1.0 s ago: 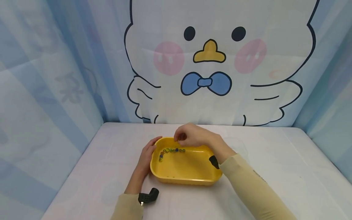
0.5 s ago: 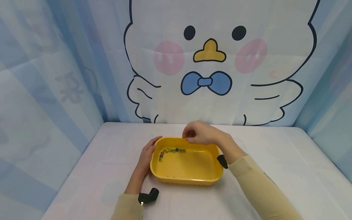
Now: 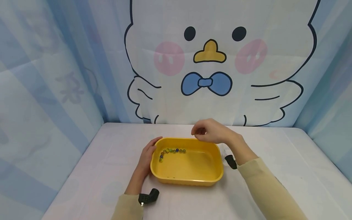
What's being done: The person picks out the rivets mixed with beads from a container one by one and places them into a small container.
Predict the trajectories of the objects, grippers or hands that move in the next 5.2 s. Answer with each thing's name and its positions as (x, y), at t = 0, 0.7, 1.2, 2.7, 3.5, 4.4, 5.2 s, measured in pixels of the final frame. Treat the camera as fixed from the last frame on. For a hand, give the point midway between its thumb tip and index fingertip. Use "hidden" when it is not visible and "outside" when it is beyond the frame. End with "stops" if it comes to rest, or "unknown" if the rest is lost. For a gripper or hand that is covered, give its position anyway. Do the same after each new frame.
small metal rivet: (194, 135) (209, 135) (216, 138) (225, 139) hidden hidden hidden
right hand: (195, 136) (210, 136) (217, 139) (226, 140) (218, 137) (203, 133) (190, 133)

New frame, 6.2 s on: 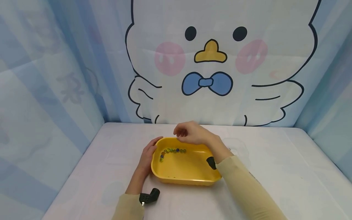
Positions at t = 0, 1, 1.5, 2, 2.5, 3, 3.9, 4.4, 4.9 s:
right hand: (177, 137) (172, 145) (171, 148) (170, 152) (170, 154) (171, 155) (172, 160) stops

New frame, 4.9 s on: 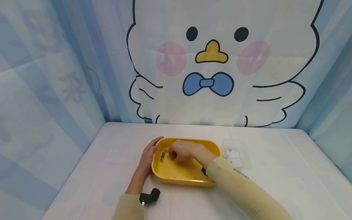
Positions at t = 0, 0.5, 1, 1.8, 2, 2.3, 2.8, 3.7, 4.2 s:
small metal rivet: hidden hidden hidden (172, 151) (173, 150) (176, 146) (186, 139) (214, 137) (224, 141)
right hand: (175, 159) (175, 160) (175, 160) (174, 153) (175, 151) (179, 147) (189, 141) (215, 138) (226, 142)

